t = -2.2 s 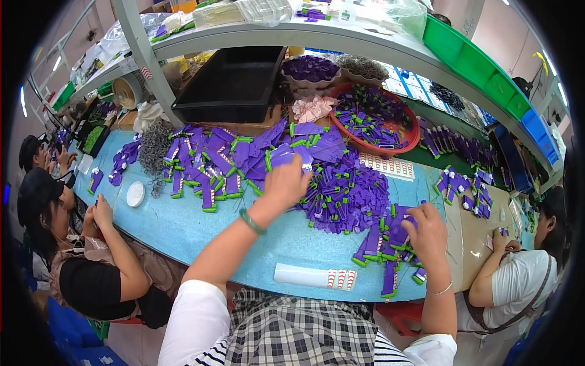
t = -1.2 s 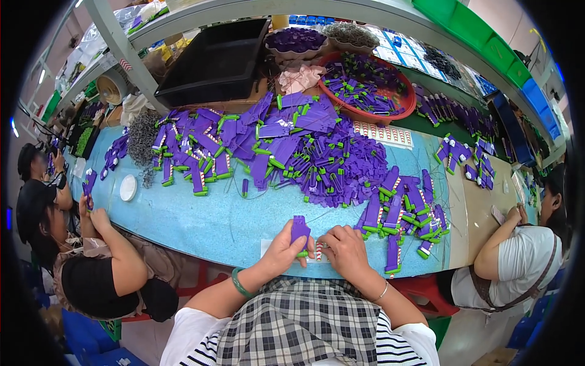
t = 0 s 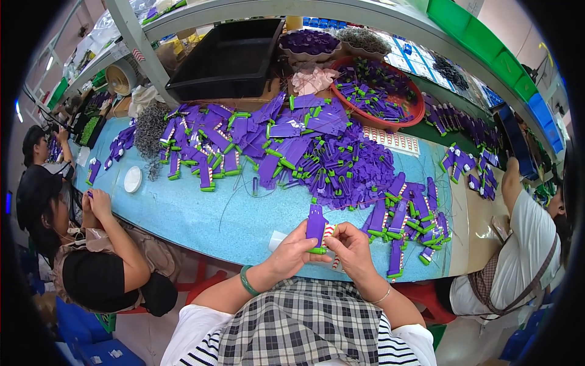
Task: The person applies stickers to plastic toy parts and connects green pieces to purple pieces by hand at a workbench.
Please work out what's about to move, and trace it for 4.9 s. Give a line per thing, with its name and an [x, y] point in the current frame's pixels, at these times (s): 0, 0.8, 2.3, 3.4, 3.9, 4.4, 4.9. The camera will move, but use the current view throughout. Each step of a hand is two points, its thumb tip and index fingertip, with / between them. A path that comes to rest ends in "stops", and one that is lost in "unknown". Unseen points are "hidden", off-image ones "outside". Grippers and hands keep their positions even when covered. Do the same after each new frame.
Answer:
purple toy part with green end: [315, 229] [319, 238] [330, 262] [358, 224] [341, 237] [341, 260] [328, 245]
red-and-white teeth sticker: [327, 234] [330, 243] [336, 263] [361, 224] [344, 235] [336, 256] [328, 245]
small green-tipped purple piece: hidden hidden hidden [313, 187] [314, 230] [322, 255] hidden
left hand: [316, 239]/[325, 222] [327, 251]/[333, 236] [313, 261]/[317, 264] [314, 190]/[313, 183] [314, 237]/[315, 227] [318, 260]/[321, 252] [326, 254]/[325, 249]
right hand: [325, 239]/[329, 238] [330, 243]/[338, 245] [320, 244]/[318, 256] [350, 236]/[351, 217] [346, 246]/[340, 227] [343, 263]/[328, 247] [336, 254]/[331, 241]

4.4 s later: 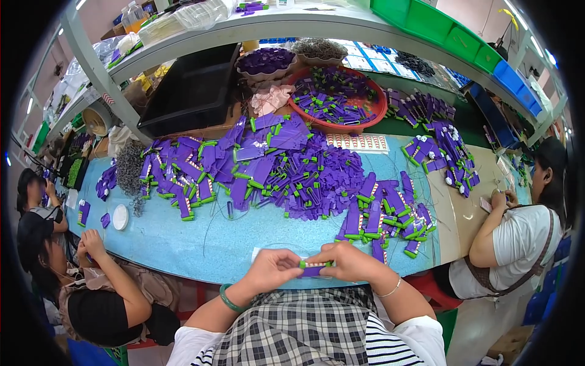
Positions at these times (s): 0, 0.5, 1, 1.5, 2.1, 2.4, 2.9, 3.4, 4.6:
purple toy part with green end: [315, 268] [294, 256] [232, 223] [284, 237] [299, 255] [297, 255] [381, 216] stops
purple toy part with green end: hidden hidden hidden hidden [236, 191] [236, 191] [242, 189] [278, 255] [286, 240]
nearly empty white sticker strip: [291, 261] [291, 261] [291, 261] [291, 261] [291, 261] [291, 261] [291, 261] [293, 268] [258, 258]
red-and-white teeth sticker: [315, 264] [302, 256] hidden hidden hidden hidden hidden hidden hidden
red-and-white teeth sticker: [318, 268] [318, 268] [318, 268] [318, 268] [318, 268] [318, 268] [318, 268] [311, 265] [303, 246]
small purple plastic piece: hidden hidden [340, 198] [321, 236] [306, 252] [305, 251] hidden hidden hidden
left hand: [299, 271]/[301, 263] [302, 265]/[301, 259] [247, 224]/[246, 219] [291, 239]/[295, 236] [310, 258]/[307, 256] [312, 254]/[312, 259] [247, 200]/[235, 192] [269, 247]/[284, 236] [290, 245]/[295, 230]
right hand: [324, 271]/[306, 257] [313, 263]/[305, 251] [346, 204]/[344, 197] [327, 234]/[325, 231] [309, 247]/[314, 245] [310, 246]/[314, 245] [351, 244]/[355, 233] [314, 263]/[315, 258] [305, 249]/[308, 248]

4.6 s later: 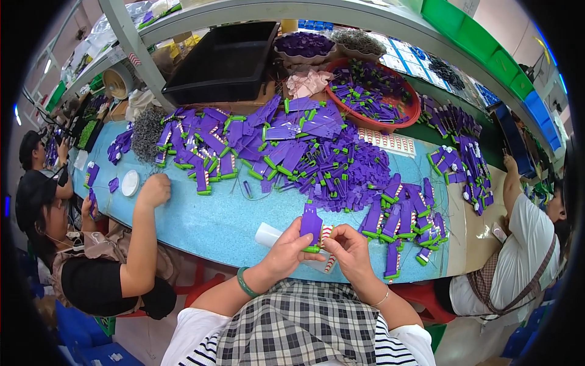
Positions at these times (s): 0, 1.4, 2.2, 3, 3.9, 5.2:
purple toy part with green end: [311, 229] [318, 241] [319, 244] [325, 251] [329, 230] [297, 223]
red-and-white teeth sticker: [324, 237] [327, 242] [327, 243] [334, 248] [338, 231] hidden
left hand: [311, 234]/[317, 220] [317, 238]/[329, 246] [312, 252]/[311, 253] [316, 251]/[320, 250] [311, 224]/[312, 212] [303, 230]/[301, 230]
right hand: [325, 241]/[328, 239] [320, 249]/[330, 229] [329, 236]/[324, 232] [338, 255]/[337, 257] [335, 240]/[336, 222] [359, 209]/[363, 206]

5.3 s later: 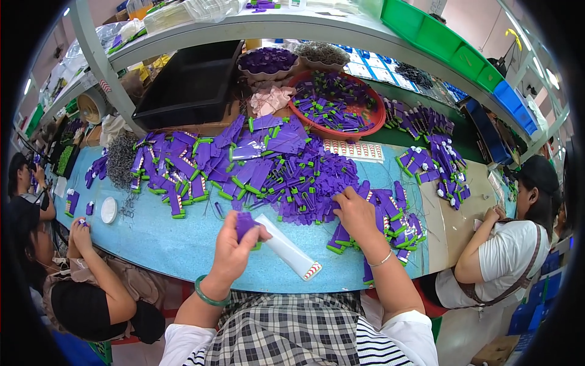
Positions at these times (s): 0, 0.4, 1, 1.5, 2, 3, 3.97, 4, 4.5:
purple toy part with green end: [245, 229] [266, 230] [294, 258] [372, 219] [375, 230] stops
purple toy part with green end: [261, 175] [261, 175] [261, 175] [259, 174] [268, 193] [276, 242] [283, 245] [283, 245] [289, 255]
nearly empty white sticker strip: [287, 247] [287, 247] [287, 247] [287, 247] [270, 265] [243, 276] stops
red-and-white teeth sticker: [312, 272] [312, 272] [312, 272] [312, 272] [306, 269] [292, 247] [292, 248] [292, 249] [295, 258]
small purple plastic piece: [334, 203] [335, 217] [298, 254] hidden hidden hidden hidden hidden hidden
left hand: [259, 229]/[258, 225] [271, 233]/[275, 231] [304, 261]/[302, 262] [273, 184]/[262, 175] [267, 205]/[266, 200] [282, 247]/[286, 237] [294, 260]/[297, 242] [294, 260]/[298, 243] [286, 249]/[301, 256]
right hand: [336, 210]/[338, 205] [330, 222]/[331, 218] [301, 253]/[305, 250] [372, 210]/[377, 206] [308, 267]/[312, 262] [294, 252]/[297, 249] [295, 254]/[302, 254] [295, 254]/[302, 255] [287, 267]/[293, 236]

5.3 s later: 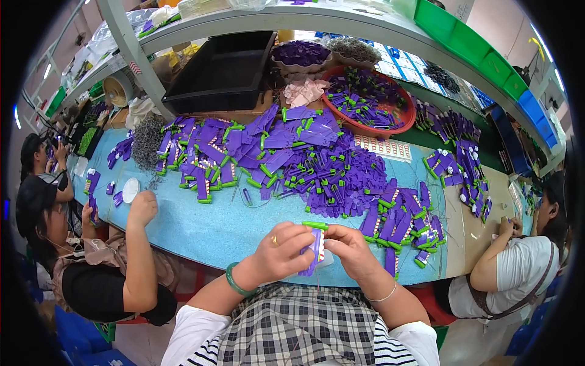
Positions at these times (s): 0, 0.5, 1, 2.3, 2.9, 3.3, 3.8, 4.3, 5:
purple toy part with green end: [313, 247] [321, 263] [334, 250] [329, 241] [330, 252] [310, 247] [272, 225] [289, 232] [318, 248]
red-and-white teeth sticker: [322, 246] [331, 262] hidden [341, 242] [338, 250] [319, 245] [308, 240] [297, 235] hidden
small purple plastic piece: hidden hidden hidden hidden hidden hidden [355, 213] [337, 227] [324, 243]
left hand: [310, 256]/[307, 254] [310, 265]/[313, 268] [324, 248]/[323, 244] [309, 243]/[310, 234] [308, 254]/[312, 248] [322, 255]/[323, 248] [282, 234]/[281, 232] [291, 223]/[296, 221] [323, 253]/[321, 250]
right hand: [327, 240]/[319, 234] [316, 245]/[314, 258] [336, 249]/[336, 238] [337, 253]/[337, 238] [339, 263]/[330, 249] [322, 266]/[322, 240] [355, 222]/[360, 220] [350, 230]/[348, 226] [327, 246]/[331, 243]

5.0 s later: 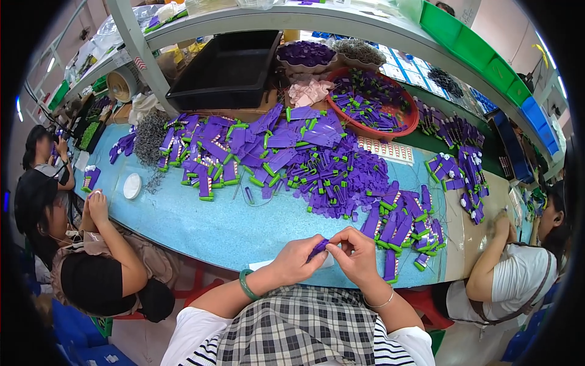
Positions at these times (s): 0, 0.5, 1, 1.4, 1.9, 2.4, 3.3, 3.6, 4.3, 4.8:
purple toy part with green end: [319, 248] [328, 248] [397, 228] stops
purple toy part with green end: hidden hidden [272, 148] [250, 165] [261, 194] [272, 216] [297, 232] [291, 244] [264, 247] [261, 237]
nearly empty white sticker strip: [291, 265] [290, 266] [289, 267] [351, 304] hidden hidden hidden hidden hidden hidden
full strip of red-and-white stickers: [385, 150] [385, 150] [385, 150] [385, 150] [385, 150] [380, 149] [338, 250] [336, 252] [320, 266] [305, 268]
left hand: [324, 253]/[322, 250] [335, 251]/[333, 250] [276, 160]/[276, 156] [253, 165]/[257, 154] [264, 198]/[268, 189] [280, 221]/[283, 215] [311, 238]/[312, 238] [306, 249]/[305, 247] [282, 251]/[278, 251] [275, 250]/[270, 247]
right hand: [328, 247]/[332, 243] [339, 239]/[343, 239] [320, 270]/[313, 252] [354, 307]/[347, 300] [364, 350]/[370, 346] [399, 166]/[398, 151] [343, 277]/[349, 265] [311, 251]/[315, 242] [363, 277]/[369, 277] [349, 325]/[353, 317]

